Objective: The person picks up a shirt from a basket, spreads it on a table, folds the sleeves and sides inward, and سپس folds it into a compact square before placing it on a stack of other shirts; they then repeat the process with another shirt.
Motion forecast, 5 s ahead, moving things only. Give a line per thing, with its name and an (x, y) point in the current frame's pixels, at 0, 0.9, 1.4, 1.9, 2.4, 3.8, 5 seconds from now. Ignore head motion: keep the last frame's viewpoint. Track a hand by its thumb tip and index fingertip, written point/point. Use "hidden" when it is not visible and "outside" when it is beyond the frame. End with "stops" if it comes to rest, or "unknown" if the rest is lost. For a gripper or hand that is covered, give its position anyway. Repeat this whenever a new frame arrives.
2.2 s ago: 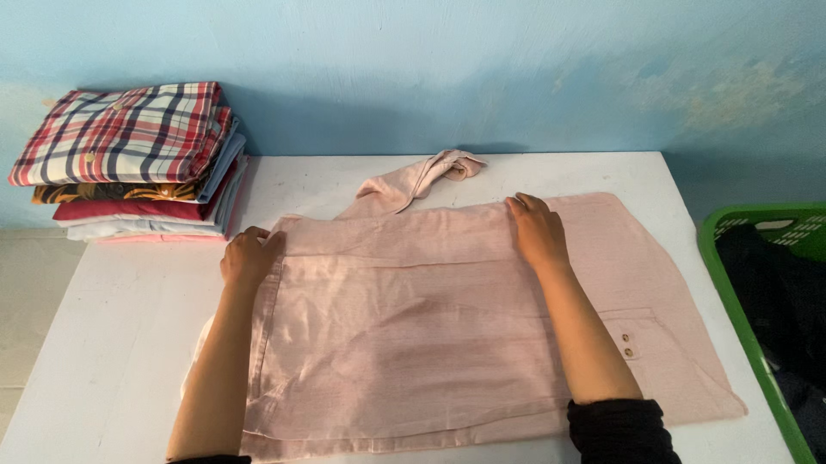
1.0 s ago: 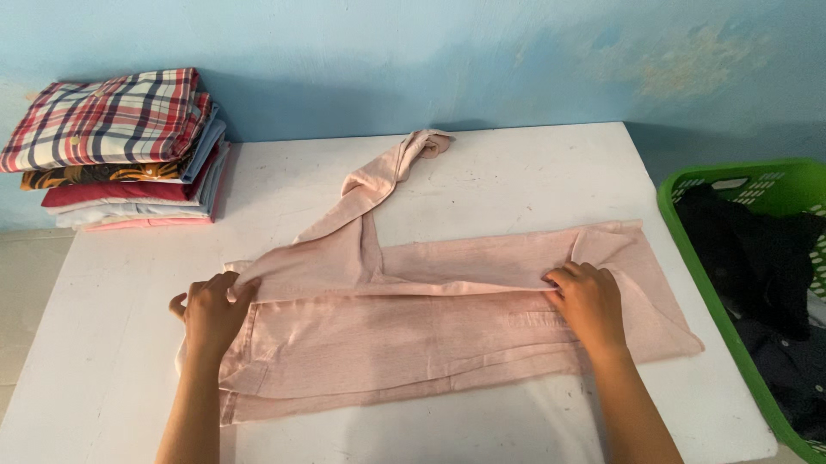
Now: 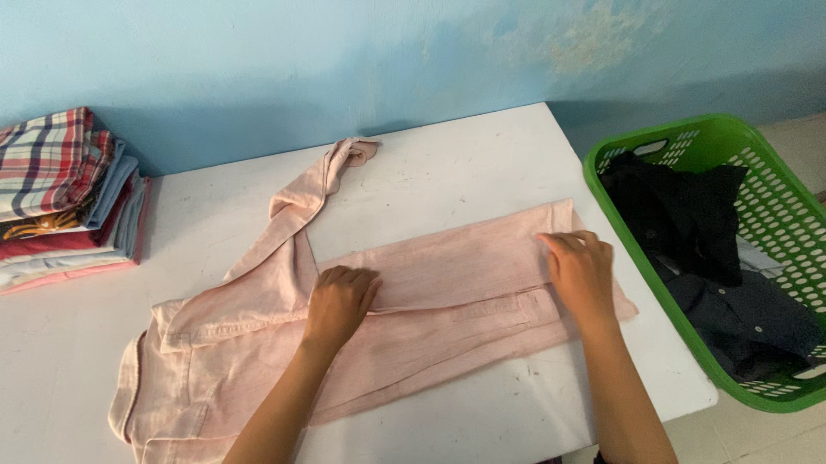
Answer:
light pink button-up shirt: (387, 316) (369, 333) (355, 327) (355, 331) (356, 336) (364, 329) (356, 329)
left hand: (379, 281)/(373, 277) (170, 318)/(157, 297) (175, 324)/(163, 309) (172, 352)/(180, 338) (181, 338)/(179, 311) (223, 298)/(221, 299) (253, 306)/(247, 303)
right hand: (553, 252)/(542, 241) (334, 208)/(320, 190) (326, 178)/(322, 166) (379, 309)/(396, 290) (311, 351)/(308, 302) (288, 308)/(322, 242) (359, 334)/(344, 314)

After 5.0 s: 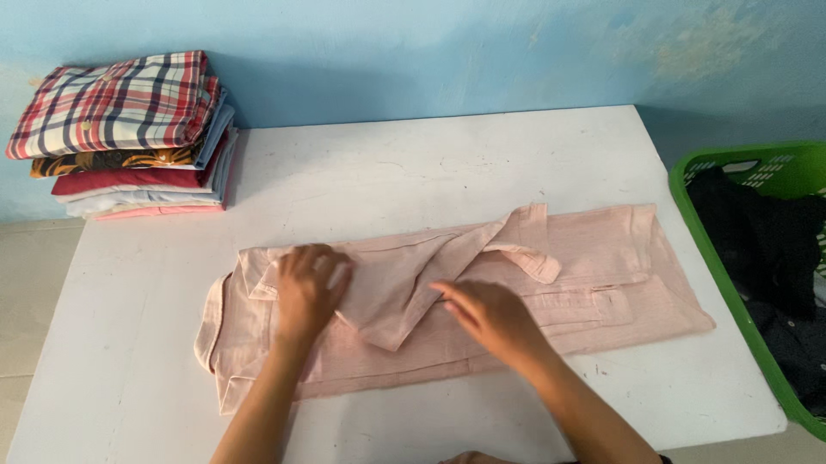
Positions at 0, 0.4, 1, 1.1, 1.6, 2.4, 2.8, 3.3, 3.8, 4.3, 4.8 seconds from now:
left hand: (351, 263)/(346, 259) (407, 318)/(399, 303) (410, 343)/(401, 331) (414, 331)/(401, 320) (418, 328)/(393, 263) (250, 269)/(244, 288) (262, 275)/(261, 284) (336, 265)/(332, 252) (346, 285)/(322, 254) (303, 256)/(294, 261) (290, 268)/(286, 249)
right hand: (447, 304)/(435, 283) (511, 239)/(500, 199) (566, 284)/(574, 272) (565, 282)/(577, 275) (579, 229)/(594, 234) (347, 349)/(348, 319) (384, 323)/(384, 313) (547, 233)/(579, 231) (577, 216)/(597, 210) (396, 350)/(402, 324) (405, 306)/(409, 278)

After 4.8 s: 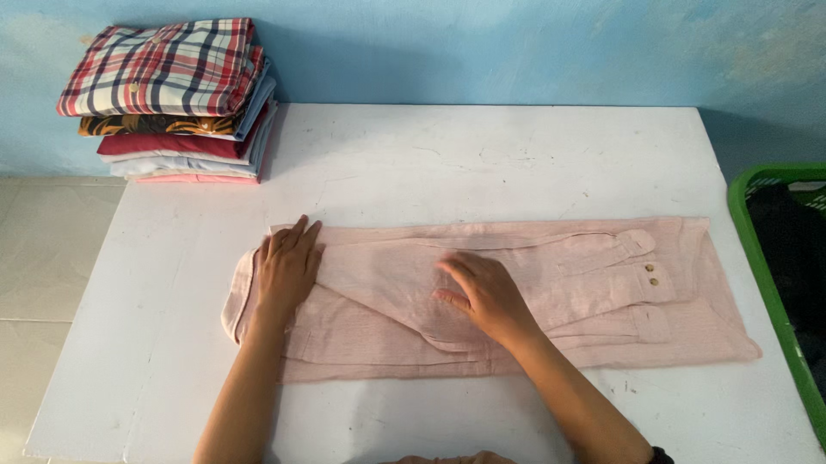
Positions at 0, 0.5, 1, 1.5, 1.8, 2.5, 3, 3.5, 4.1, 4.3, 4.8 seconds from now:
light pink button-up shirt: (484, 296) (468, 289) (461, 288) (476, 299) (477, 294) (470, 297) (510, 289) (544, 285) (550, 288) (483, 277) (443, 273)
left hand: (320, 246)/(318, 227) (351, 233)/(337, 200) (413, 258)/(389, 219) (232, 303)/(215, 287) (238, 321)/(221, 322) (242, 317)/(213, 288) (416, 310)/(407, 255) (421, 278)/(424, 248) (507, 320)/(508, 274) (424, 309)/(428, 264) (380, 294)/(373, 253)
right hand: (435, 295)/(440, 267) (448, 273)/(460, 231) (546, 238)/(572, 207) (349, 315)/(354, 262) (351, 318)/(347, 276) (340, 295)/(342, 248) (408, 262)/(404, 253) (556, 251)/(551, 229) (653, 292)/(674, 270) (577, 285)/(593, 253) (523, 301)/(555, 229)

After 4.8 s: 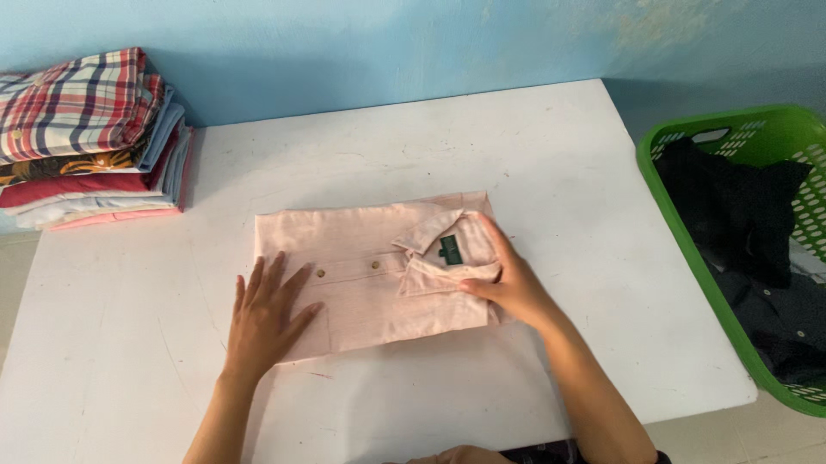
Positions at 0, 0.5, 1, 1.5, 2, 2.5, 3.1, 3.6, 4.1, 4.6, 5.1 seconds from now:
light pink button-up shirt: (377, 275) (402, 280) (407, 284) (404, 282) (398, 282) (398, 281) (367, 283) (369, 283) (359, 284) (373, 274) (413, 268)
left hand: (318, 306)/(305, 266) (337, 286)/(326, 255) (303, 220)/(300, 222) (299, 218)/(291, 222) (281, 221)/(274, 217) (351, 272)/(334, 241) (264, 295)/(233, 274) (277, 298)/(239, 291) (257, 294)/(246, 269) (300, 268)/(286, 223) (390, 251)/(367, 202)
right hand: (456, 290)/(476, 216) (498, 255)/(530, 205) (430, 211)/(453, 219) (442, 200)/(466, 203) (451, 192)/(467, 190) (386, 279)/(389, 239) (340, 257)/(349, 215) (358, 278)/(347, 246) (362, 284)/(355, 252) (385, 285)/(381, 236) (448, 267)/(454, 218)

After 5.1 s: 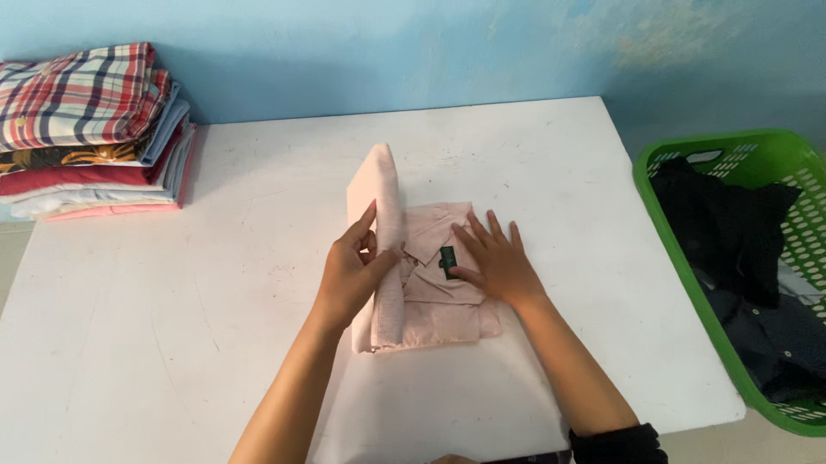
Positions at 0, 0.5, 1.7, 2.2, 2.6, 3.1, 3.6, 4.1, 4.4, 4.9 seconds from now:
light pink button-up shirt: (416, 271) (431, 264) (429, 291) (426, 282) (427, 280) (424, 277) (426, 275) (359, 261) (219, 205) outside
left hand: (394, 253)/(373, 204) (483, 268)/(470, 219) (376, 248)/(359, 251) (364, 219)/(363, 224) (411, 243)/(407, 218) (419, 272)/(419, 241) (371, 277)/(348, 279) (251, 264)/(261, 241) (42, 273)/(140, 225) outside
right hand: (449, 272)/(457, 225) (491, 243)/(479, 235) (530, 220)/(521, 226) (491, 226)/(498, 229) (455, 248)/(468, 222) (435, 265)/(451, 231) (469, 270)/(494, 275) (414, 238)/(427, 214) (266, 167)/(287, 129) (79, 52)/(121, 27)

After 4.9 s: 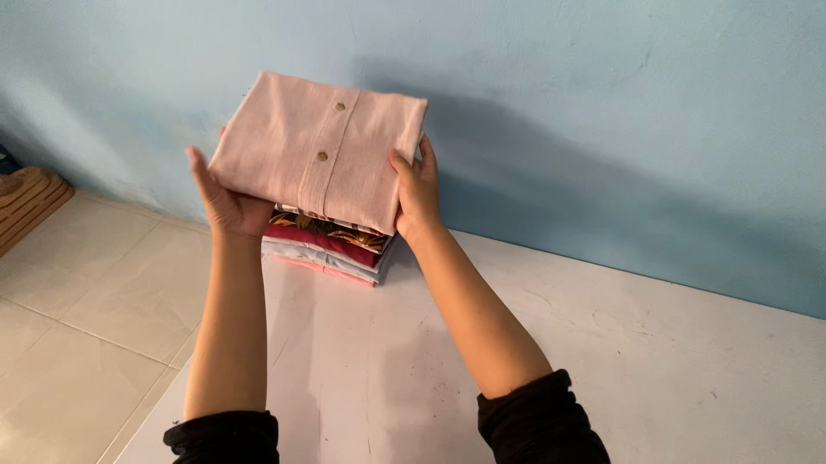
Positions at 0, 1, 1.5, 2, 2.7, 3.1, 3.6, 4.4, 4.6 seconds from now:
light pink button-up shirt: (320, 148) (324, 170) (336, 172) (336, 172) hidden hidden hidden hidden hidden
left hand: (190, 155)/(236, 130) (317, 165)/(317, 146) (312, 170)/(312, 151) (468, 344)/(468, 313) outside outside outside outside outside
right hand: (392, 154)/(419, 134) (326, 189)/(328, 159) (343, 223)/(344, 188) (488, 395)/(497, 351) outside outside outside outside outside

